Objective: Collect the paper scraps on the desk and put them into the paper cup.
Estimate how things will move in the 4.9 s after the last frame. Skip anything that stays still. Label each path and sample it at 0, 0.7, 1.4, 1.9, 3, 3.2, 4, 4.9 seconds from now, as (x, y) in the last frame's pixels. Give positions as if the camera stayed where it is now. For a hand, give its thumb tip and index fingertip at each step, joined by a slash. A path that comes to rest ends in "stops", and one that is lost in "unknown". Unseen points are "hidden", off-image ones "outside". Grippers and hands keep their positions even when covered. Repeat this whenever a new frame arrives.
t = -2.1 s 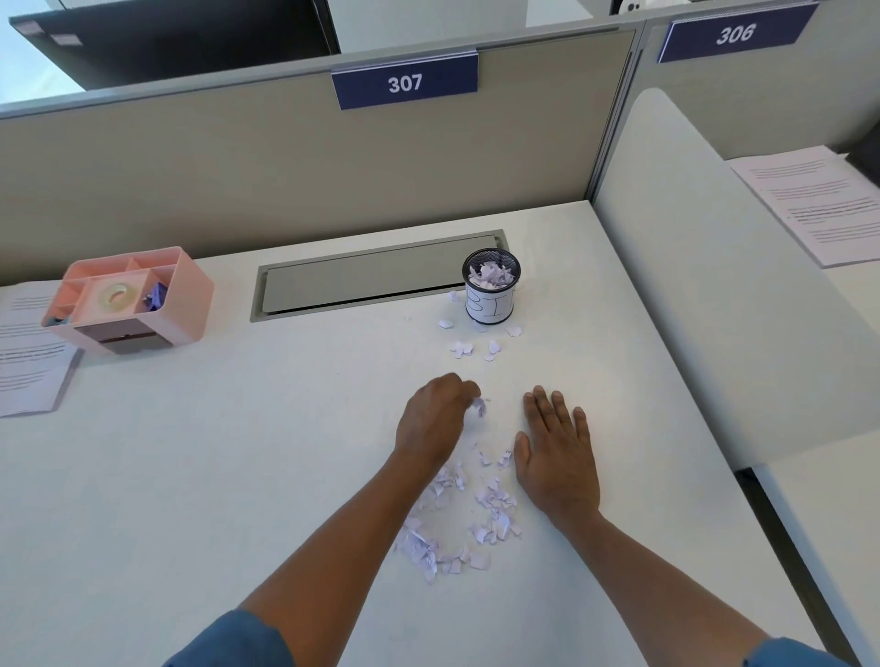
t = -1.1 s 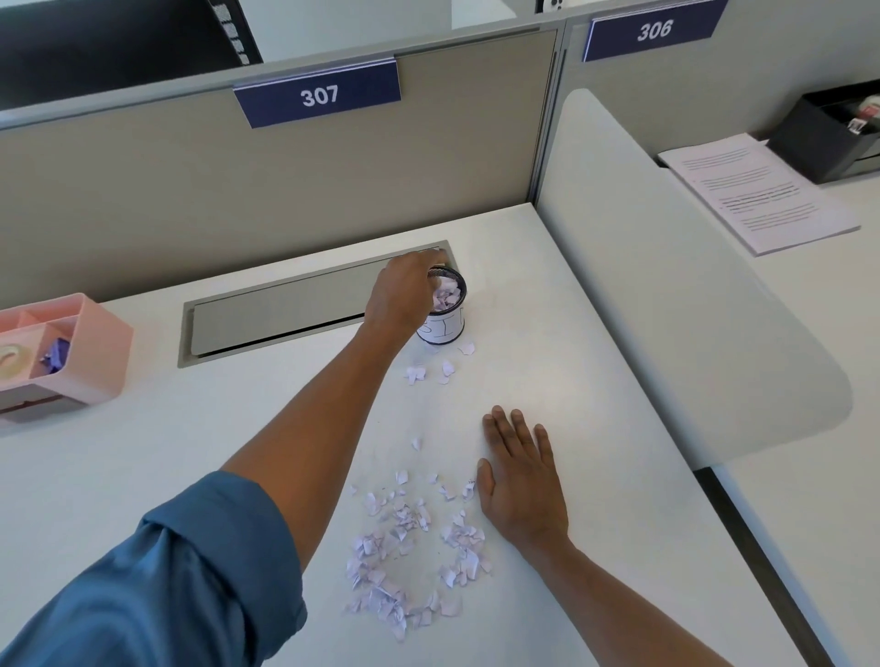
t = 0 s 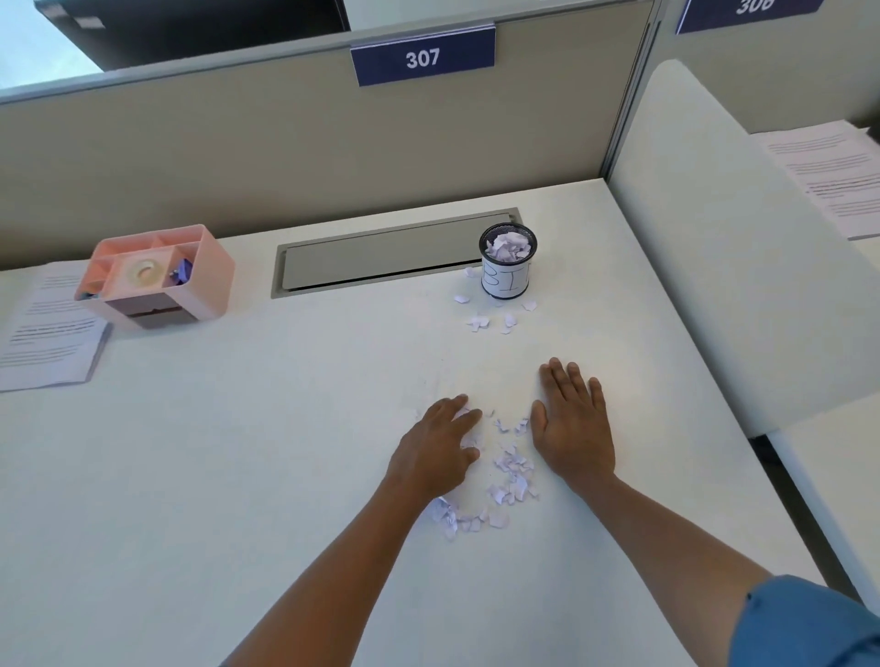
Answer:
pile of white paper scraps: (488, 495) (488, 495) (488, 495) (488, 495) (488, 495) (488, 495) (483, 502) (462, 506)
pinch of white paper scraps: hidden (465, 414) (513, 244) (516, 238) hidden hidden hidden hidden
left hand: (470, 447)/(475, 407) (452, 408)/(468, 408) (491, 255)/(508, 255) (508, 210)/(501, 235) (532, 275)/(516, 255) (531, 270)/(523, 250) (537, 450)/(525, 400) (482, 411)/(499, 407)

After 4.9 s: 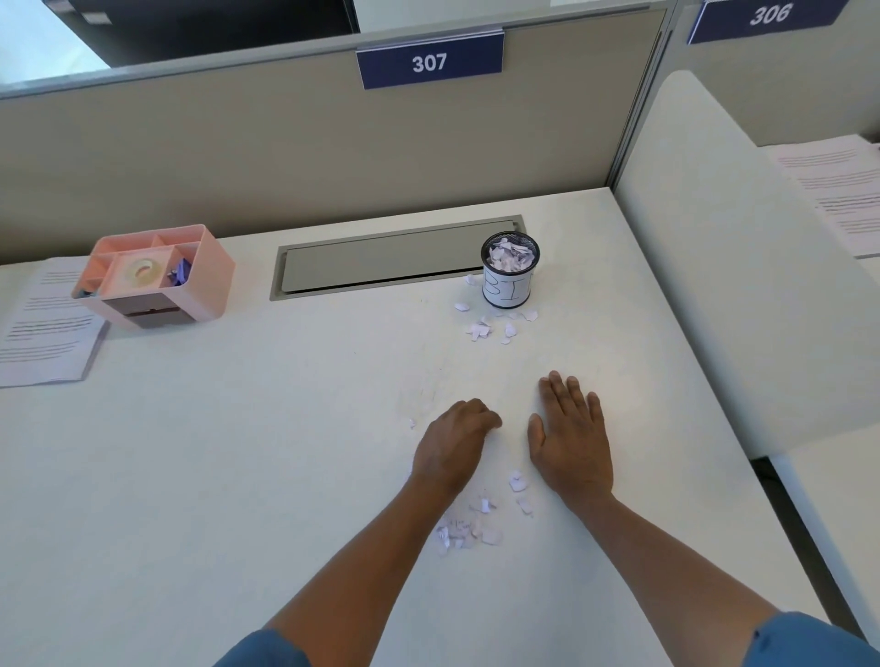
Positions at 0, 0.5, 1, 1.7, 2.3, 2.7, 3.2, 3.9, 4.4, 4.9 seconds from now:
pinch of white paper scraps: (488, 429) (507, 263) (516, 235) hidden hidden hidden hidden hidden hidden hidden
pinch of white paper scraps: hidden hidden hidden hidden hidden (432, 479) (434, 451) (500, 256) (520, 246) (512, 246)
left hand: (479, 422)/(496, 418) (496, 269)/(505, 268) (504, 226)/(512, 223) (470, 361)/(472, 347) (450, 468)/(454, 446) (425, 489)/(435, 458) (410, 452)/(437, 446) (477, 265)/(497, 258) (506, 249)/(517, 244) (480, 237)/(502, 225)

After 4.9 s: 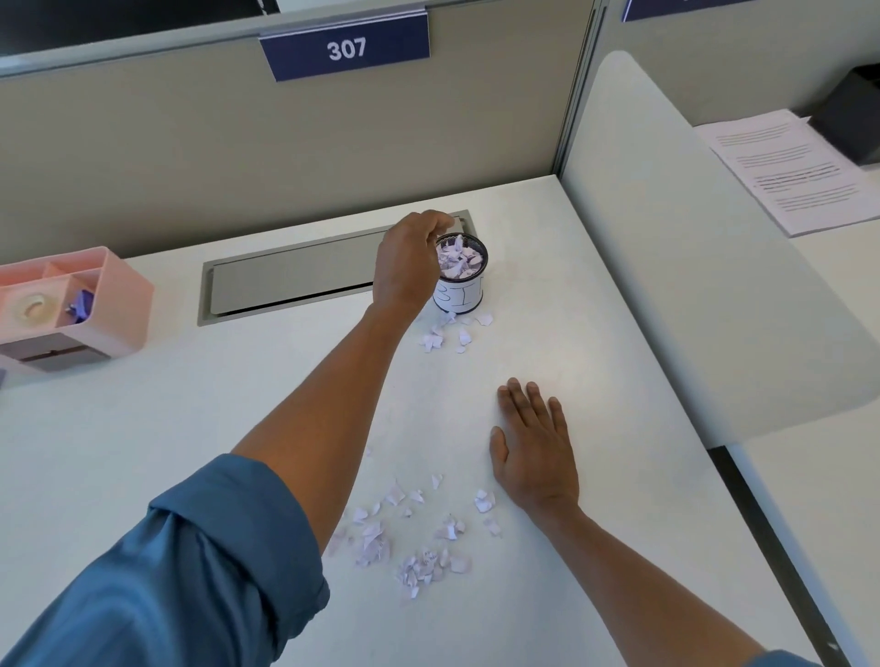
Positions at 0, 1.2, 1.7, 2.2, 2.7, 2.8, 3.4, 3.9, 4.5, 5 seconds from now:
pile of white paper scraps: (415, 547) (419, 551) (388, 517) (381, 511) (398, 520) (391, 519) (385, 510) (371, 522) (371, 522) (378, 502)
left hand: (420, 246)/(443, 231) (425, 496)/(440, 494) (449, 535)/(477, 513) (438, 580)/(448, 537) (374, 484)/(381, 449) (340, 486)/(341, 448) (296, 494)/(300, 450) (298, 495)/(300, 451) (305, 495)/(299, 445) (310, 492)/(300, 443)
right hand: (503, 430)/(509, 392) (505, 432)/(509, 393) (506, 431)/(510, 393) (505, 432)/(508, 394) (506, 434)/(508, 398) (498, 445)/(501, 412) (318, 555)/(313, 542) (384, 594)/(411, 551) (425, 539)/(443, 505) (407, 504)/(391, 473)

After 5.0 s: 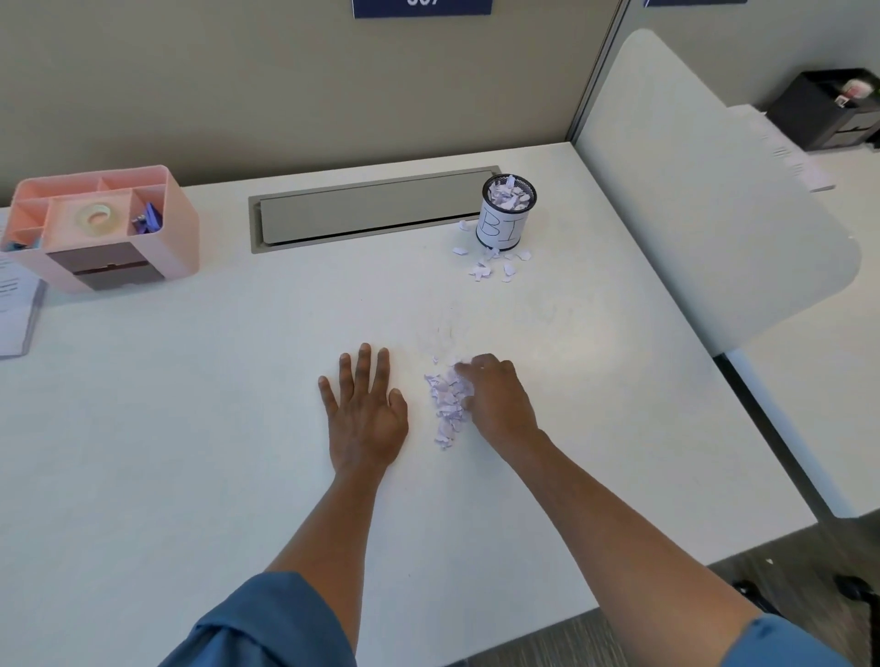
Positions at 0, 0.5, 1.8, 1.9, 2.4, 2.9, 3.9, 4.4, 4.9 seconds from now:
pile of white paper scraps: (451, 399) (448, 406) (448, 406) (448, 406) (442, 404) (447, 423) (458, 413) stops
pinch of white paper scraps: hidden (479, 367) (511, 183) hidden hidden hidden hidden hidden hidden
pinch of white paper scraps: hidden hidden hidden hidden hidden hidden (520, 183) (501, 186) (504, 185)
right hand: (479, 397)/(461, 374) (489, 364)/(480, 364) (535, 168)/(512, 163) (523, 183)/(502, 178) (450, 388)/(425, 372) (458, 398)/(445, 392) (519, 192)/(520, 182) (512, 186)/(502, 183) (523, 179)/(503, 176)

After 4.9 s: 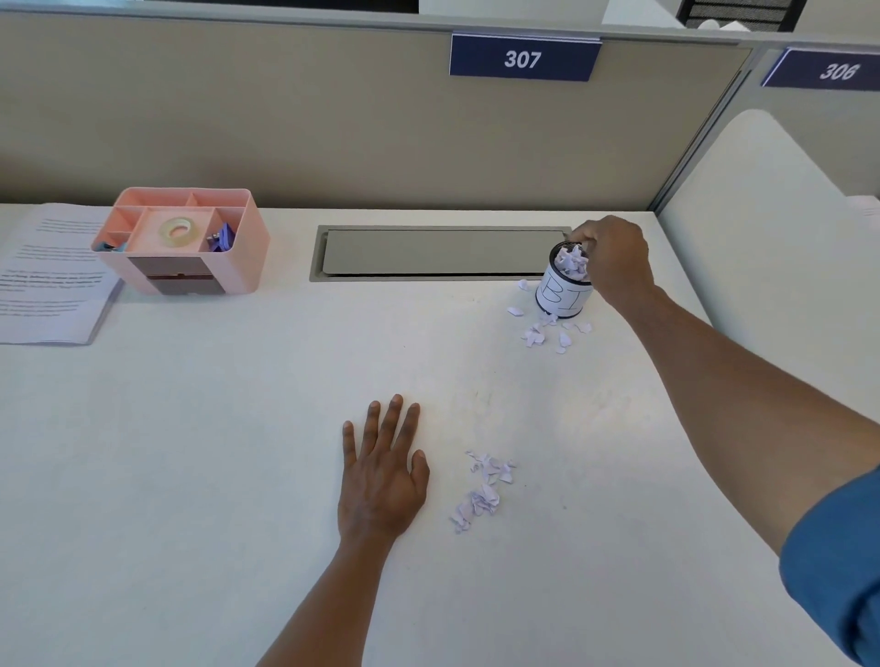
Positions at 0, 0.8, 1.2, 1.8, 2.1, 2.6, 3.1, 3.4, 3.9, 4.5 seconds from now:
pile of white paper scraps: (481, 492) (477, 498) (464, 480) (462, 484) (477, 480) (560, 337) (590, 227) (577, 255) (582, 258) hidden
right hand: (597, 251)/(576, 245) (504, 509)/(481, 467) (479, 492)/(477, 472) (466, 497)/(456, 478) (487, 484)/(476, 486) (548, 345)/(556, 341) (591, 235)/(590, 229) (595, 255)/(582, 245) (627, 219)/(606, 215) (469, 450)/(441, 431)

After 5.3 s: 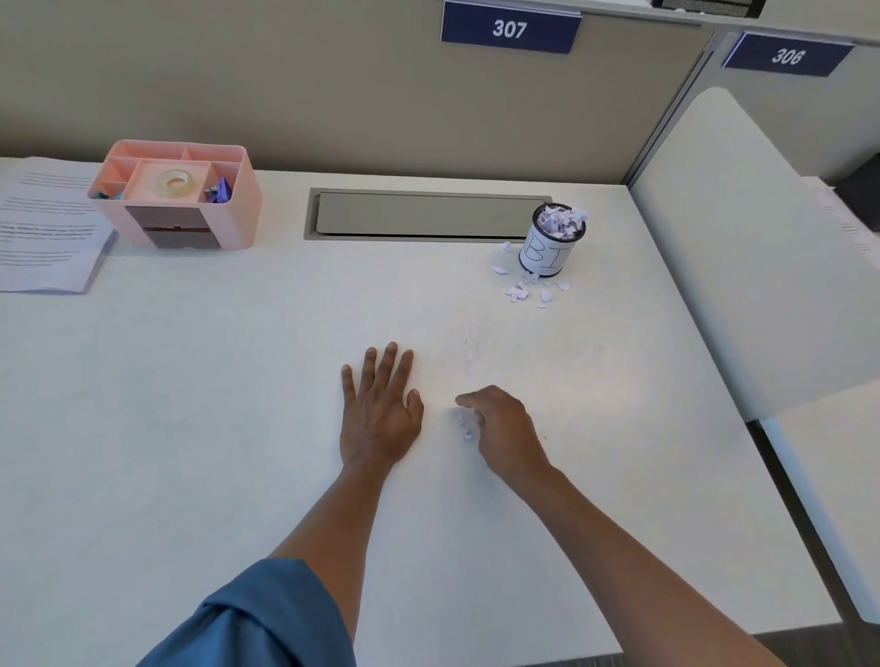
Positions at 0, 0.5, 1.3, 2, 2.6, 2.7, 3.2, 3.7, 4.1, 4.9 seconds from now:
few tiny paper scraps: (467, 426) (463, 444) (539, 315) (569, 203) hidden hidden hidden hidden hidden hidden
small cluster of paper scraps: (528, 287) (528, 287) (528, 287) (528, 287) (528, 287) (528, 287) (501, 296) (492, 303) stops
left hand: (409, 390)/(402, 350) (409, 391)/(402, 351) (408, 390)/(401, 348) (421, 349)/(402, 310) stops
right hand: (484, 425)/(455, 405) (480, 449)/(467, 451) (538, 319)/(546, 310) (579, 204)/(567, 195) (593, 289)/(583, 275) (589, 297)/(576, 283) (520, 302)/(508, 279) (494, 255)/(490, 238) (490, 301)/(482, 279) (516, 308)/(500, 289)

